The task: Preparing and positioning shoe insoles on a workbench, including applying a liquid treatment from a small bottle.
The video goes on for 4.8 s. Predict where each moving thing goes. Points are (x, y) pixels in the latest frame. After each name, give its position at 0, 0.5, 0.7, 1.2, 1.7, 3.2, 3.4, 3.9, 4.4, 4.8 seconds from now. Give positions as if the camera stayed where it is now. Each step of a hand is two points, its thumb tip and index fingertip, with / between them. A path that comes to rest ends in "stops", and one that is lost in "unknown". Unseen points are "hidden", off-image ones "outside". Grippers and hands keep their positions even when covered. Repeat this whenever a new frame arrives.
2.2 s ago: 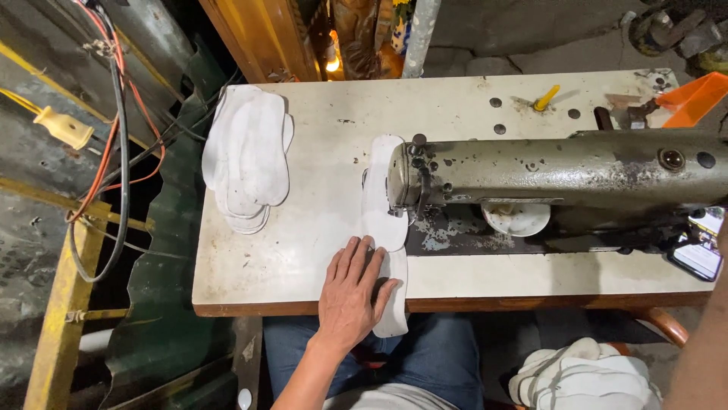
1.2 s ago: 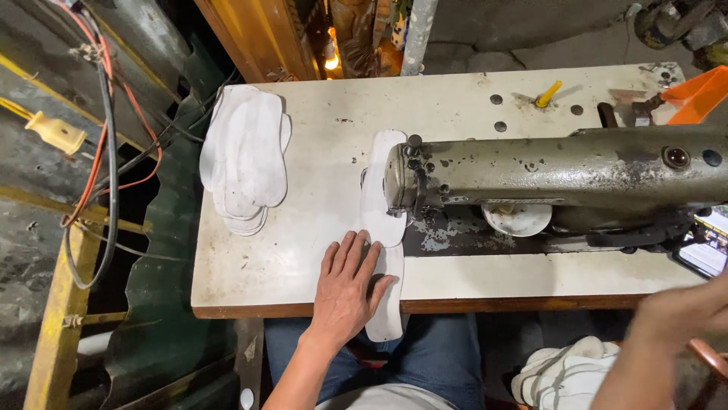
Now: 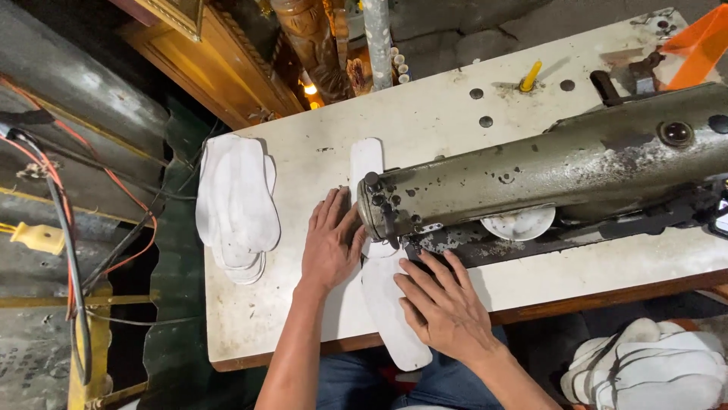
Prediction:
white fabric insole: (367, 198) (359, 190) (357, 187) (356, 183) (350, 176) (249, 199) (254, 207) stops
white fabric insole: (392, 310) (393, 306) (393, 304) (395, 299) (397, 291) (402, 265) (397, 251) (390, 242) (384, 231) (385, 219)
left hand: (364, 228)/(358, 200) (369, 231)/(357, 195) (364, 225)/(352, 193) (363, 223)/(345, 191) (357, 208)/(332, 184) (250, 228)/(220, 217) (326, 247)/(327, 232) (373, 240)/(370, 216) stops
right hand: (402, 299)/(396, 276) (399, 295)/(393, 265) (400, 296)/(394, 265) (409, 294)/(403, 274) (420, 289)/(410, 277) (414, 310)/(409, 279) (413, 311)/(407, 278) (409, 297)/(410, 272) (403, 285)/(409, 260) (404, 285)/(406, 258)

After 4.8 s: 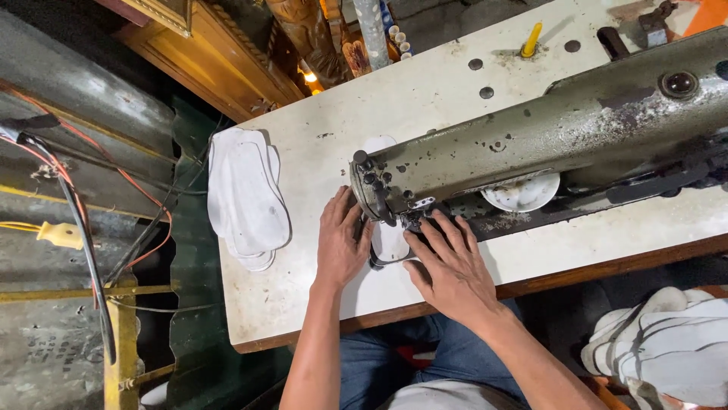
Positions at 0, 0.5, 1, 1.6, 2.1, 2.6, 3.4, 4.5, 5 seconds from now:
white fabric insole: (383, 200) (382, 192) (381, 185) (370, 183) (336, 200) (345, 250) (391, 280) (390, 268) (390, 261)
left hand: (371, 220)/(369, 197) (373, 220)/(371, 198) (373, 216)/(373, 191) (365, 213)/(363, 186) (361, 228)/(350, 205) (368, 275)/(358, 250) (377, 294)/(364, 264) (402, 331)/(389, 289) (399, 322)/(387, 282)

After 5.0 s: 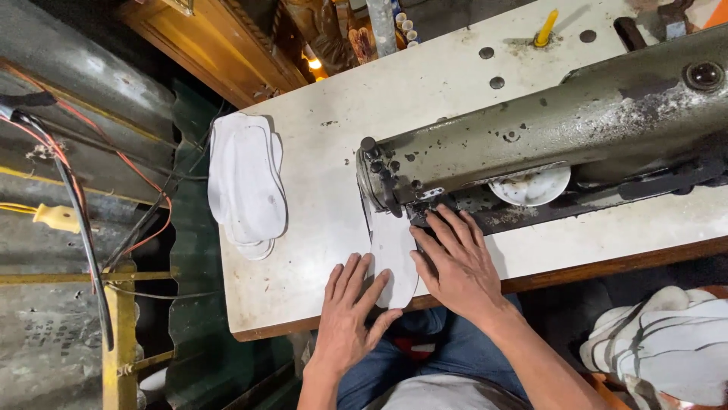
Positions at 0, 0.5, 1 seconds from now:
white fabric insole: (392, 251) (391, 241) (390, 236)
left hand: (400, 312)/(388, 272) (393, 300)/(381, 261) (392, 298)/(379, 253)

